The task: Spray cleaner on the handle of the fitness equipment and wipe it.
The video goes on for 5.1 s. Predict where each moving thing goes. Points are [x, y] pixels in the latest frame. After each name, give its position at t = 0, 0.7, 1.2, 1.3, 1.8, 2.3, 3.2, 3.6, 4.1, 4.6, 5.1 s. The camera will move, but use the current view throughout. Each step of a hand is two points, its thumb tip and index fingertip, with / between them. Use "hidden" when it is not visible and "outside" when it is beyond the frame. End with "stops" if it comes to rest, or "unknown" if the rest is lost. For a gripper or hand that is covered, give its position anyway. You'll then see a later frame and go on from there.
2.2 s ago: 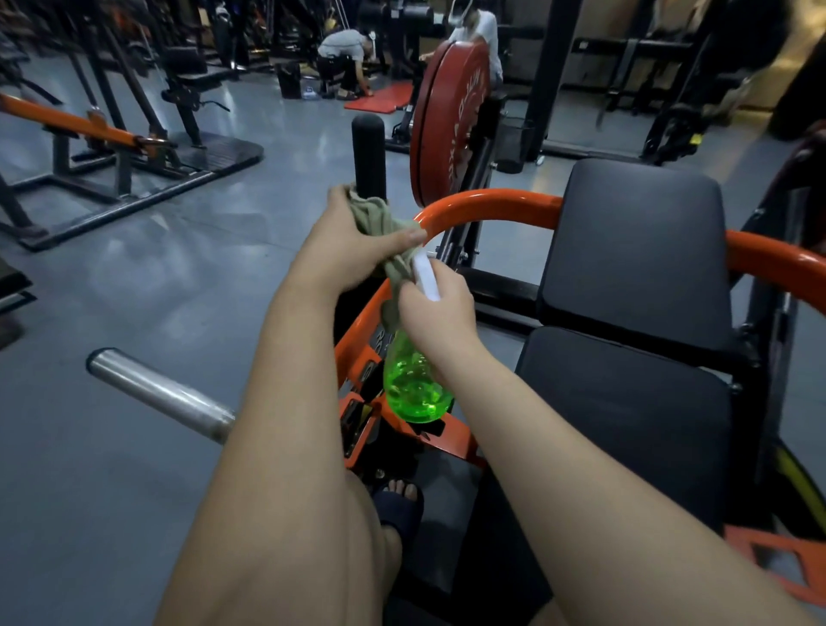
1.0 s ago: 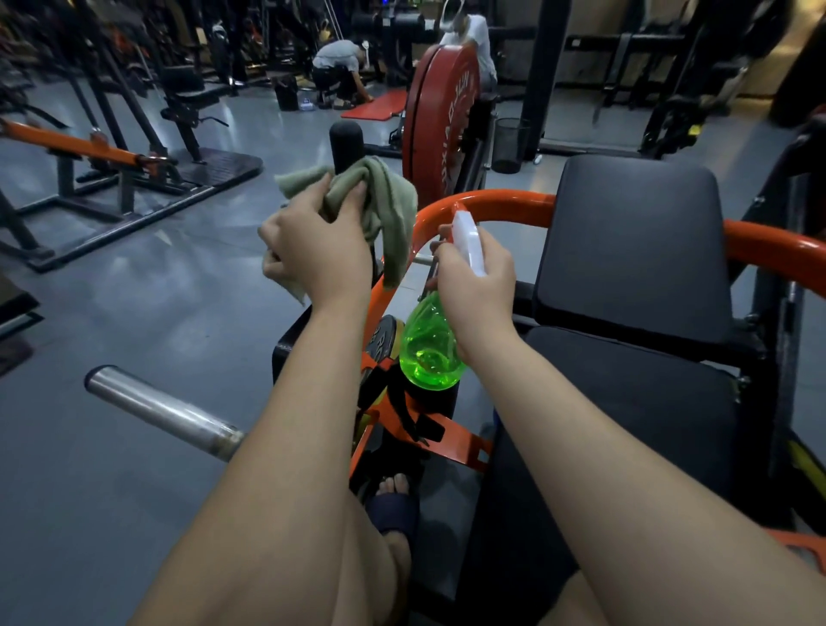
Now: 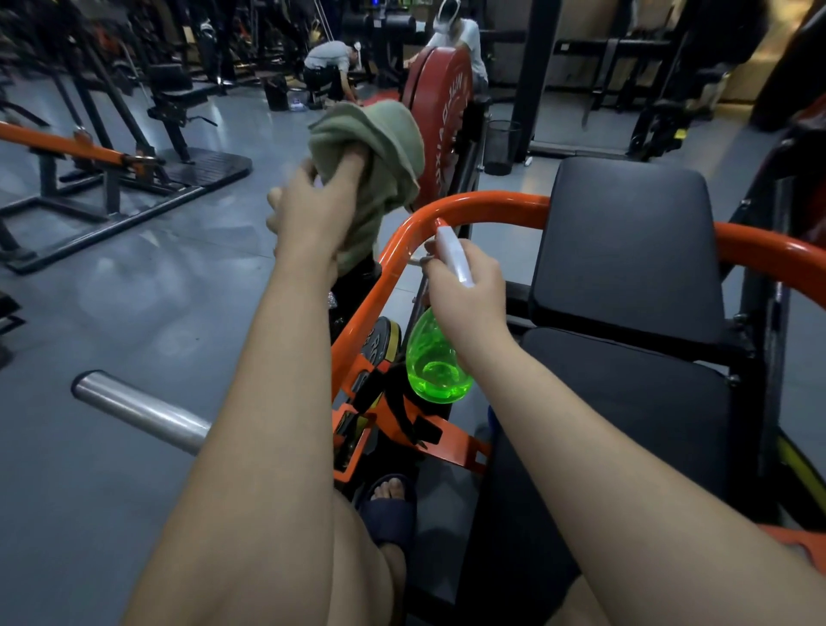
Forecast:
grey-green cleaning cloth: [376, 161] [387, 175] [352, 192] [343, 185] [393, 168] [384, 173] [355, 183] [365, 201] [371, 240] [368, 256] [368, 258]
green spray bottle: [440, 338] [444, 358] [451, 356] [449, 357] [446, 358] [460, 360] [455, 355] [460, 355] [456, 376] [410, 378] [415, 364]
left hand: [371, 131]/[339, 159] [373, 150]/[363, 132] [302, 134]/[334, 151] [312, 154]/[337, 172] [376, 142]/[366, 148] [369, 176]/[357, 141] [338, 212]/[326, 199] [342, 249]/[335, 225] [375, 274]/[324, 219] [379, 261]/[324, 266] [389, 263]/[371, 258]
right hand: [435, 260]/[427, 268] [423, 281]/[415, 287] [434, 280]/[425, 294] [434, 281]/[430, 292] [429, 280]/[423, 287] [446, 287]/[436, 289] [443, 278]/[440, 290] [444, 279]/[439, 290] [443, 294]/[435, 301] [408, 283]/[398, 289] [404, 272]/[398, 287]

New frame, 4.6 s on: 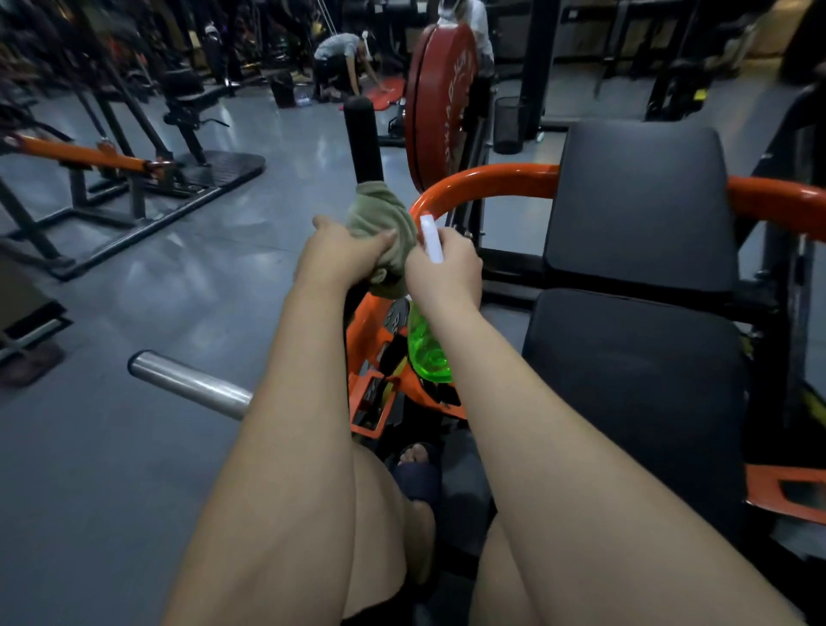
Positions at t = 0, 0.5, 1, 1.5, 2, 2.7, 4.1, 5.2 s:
grey-green cleaning cloth: [385, 226] [384, 228] [404, 200] [403, 202] [382, 230] [399, 164] [385, 253] [391, 285]
green spray bottle: [430, 333] [434, 323] [412, 331] [398, 343] [407, 328] [409, 323] [442, 318] [447, 350]
left hand: [395, 228]/[344, 238] [405, 231]/[387, 229] [399, 179]/[371, 169] [393, 192]/[396, 189] [380, 230]/[365, 212] [388, 143]/[366, 141] [403, 246]/[407, 263] [397, 243]/[390, 261]
right hand: [423, 245]/[414, 252] [419, 238]/[414, 252] [410, 255]/[402, 262] [401, 267]/[388, 249] [406, 263]/[398, 259] [404, 256]/[398, 243] [436, 249]/[426, 246] [419, 290]/[413, 289]

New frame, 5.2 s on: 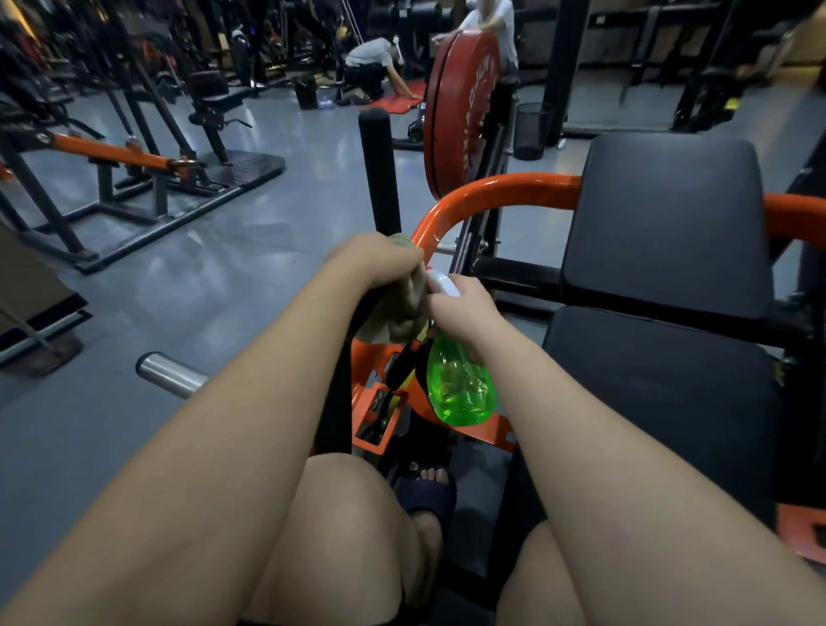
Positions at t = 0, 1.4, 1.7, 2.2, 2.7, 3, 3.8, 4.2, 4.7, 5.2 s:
grey-green cleaning cloth: [400, 299] [398, 291] [394, 307] [394, 271] [396, 285] [414, 270] [386, 315] [393, 311] [401, 302] [358, 314]
green spray bottle: [457, 369] [465, 379] [464, 365] [462, 380] [462, 379] [471, 366] [463, 390] [463, 378] [470, 372] [428, 389]
left hand: [409, 256]/[401, 275] [382, 314]/[347, 265] [410, 283]/[400, 281] [381, 299]/[352, 264] [378, 317]/[342, 273] [398, 286]/[357, 247] [384, 345]/[335, 284] [387, 300]/[392, 299] [411, 285]/[394, 284] [355, 342]/[318, 311]
right hand: [429, 306]/[423, 304] [442, 305]/[434, 300] [434, 297]/[431, 297] [432, 303]/[430, 306] [436, 305]/[431, 307] [447, 289]/[444, 294] [431, 312]/[431, 316] [444, 299]/[441, 298] [452, 295]/[446, 291] [400, 310]/[393, 304]

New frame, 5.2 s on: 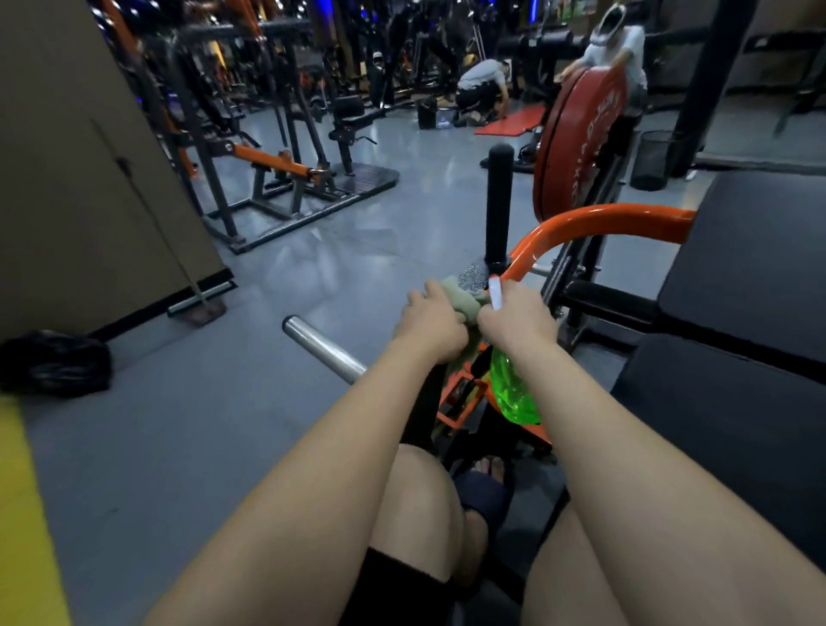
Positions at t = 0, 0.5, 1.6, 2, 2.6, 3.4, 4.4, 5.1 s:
grey-green cleaning cloth: [462, 305] [482, 291] [486, 293] [476, 307] [493, 290] [445, 434] [454, 335] [467, 310]
green spray bottle: [510, 374] [526, 374] [528, 377] [490, 390] [524, 372] [513, 410] [516, 386] [517, 398]
left hand: [456, 325]/[431, 298] [473, 310]/[447, 269] [469, 319]/[448, 276] [461, 329]/[438, 291] [518, 301]/[468, 245] [448, 440]/[409, 384] [468, 319]/[472, 319] [464, 323]/[444, 292]
right hand: [497, 306]/[492, 300] [512, 310]/[509, 309] [524, 303]/[521, 308] [499, 324]/[495, 330] [513, 313]/[506, 324] [478, 352]/[477, 358] [493, 326]/[496, 335] [495, 330]/[495, 335]

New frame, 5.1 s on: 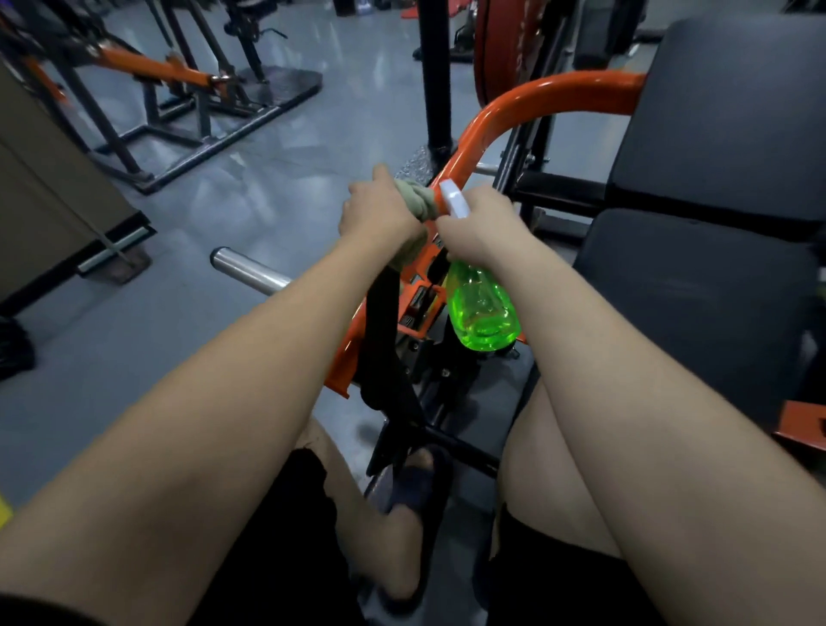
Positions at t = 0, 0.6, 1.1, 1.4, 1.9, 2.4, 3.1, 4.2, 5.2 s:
grey-green cleaning cloth: [416, 207] [410, 218] [397, 239] [390, 268] [383, 314] [370, 353] [387, 376] [396, 229] [402, 250]
green spray bottle: [479, 292] [487, 296] [480, 300] [476, 298] [485, 321] [455, 350] [448, 359] [473, 314] [464, 315]
left hand: [413, 222]/[386, 190] [444, 221]/[403, 203] [391, 228]/[401, 237] [394, 259]/[398, 242] [387, 300]/[378, 302] [378, 344]/[365, 312] [397, 385]/[377, 367] [404, 213]/[369, 200] [424, 265]/[412, 249]
right hand: [448, 222]/[449, 228] [447, 222]/[442, 230] [436, 236]/[445, 251] [433, 242]/[443, 253] [430, 271]/[444, 277] [398, 300]/[415, 306] [392, 324]/[397, 322] [436, 254]/[447, 261] [431, 250]/[442, 256]

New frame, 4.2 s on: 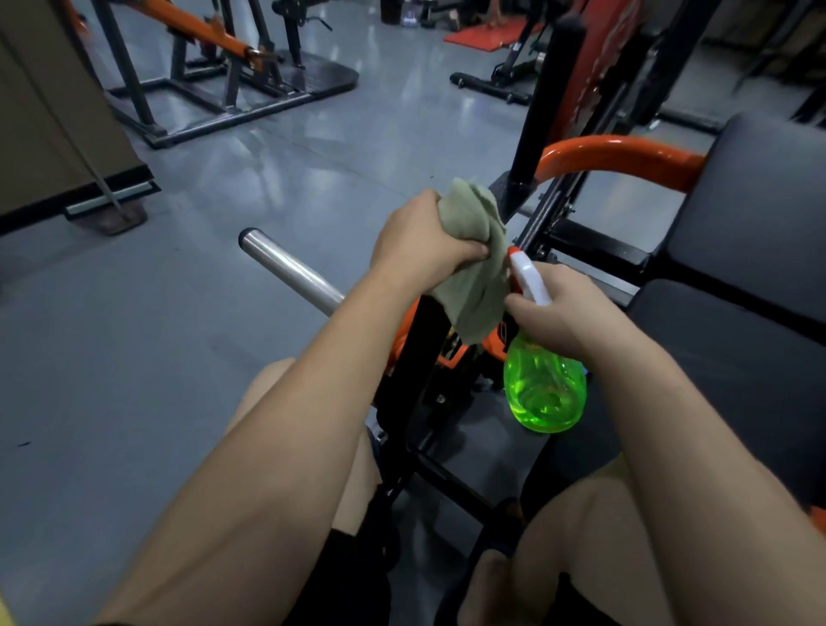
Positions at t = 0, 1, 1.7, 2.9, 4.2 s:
grey-green cleaning cloth: [472, 258] [469, 280] [464, 274] [451, 319] [413, 407]
green spray bottle: [543, 365] [537, 366] [536, 367] [533, 369] [506, 403]
left hand: [487, 245]/[449, 223] [497, 302]/[473, 279] [473, 270]/[471, 259] [458, 325]/[435, 284] [407, 414]/[379, 363]
right hand: [514, 295]/[525, 304] [511, 290]/[527, 300] [509, 294]/[524, 304] [502, 297]/[521, 307] [462, 341]/[482, 345]

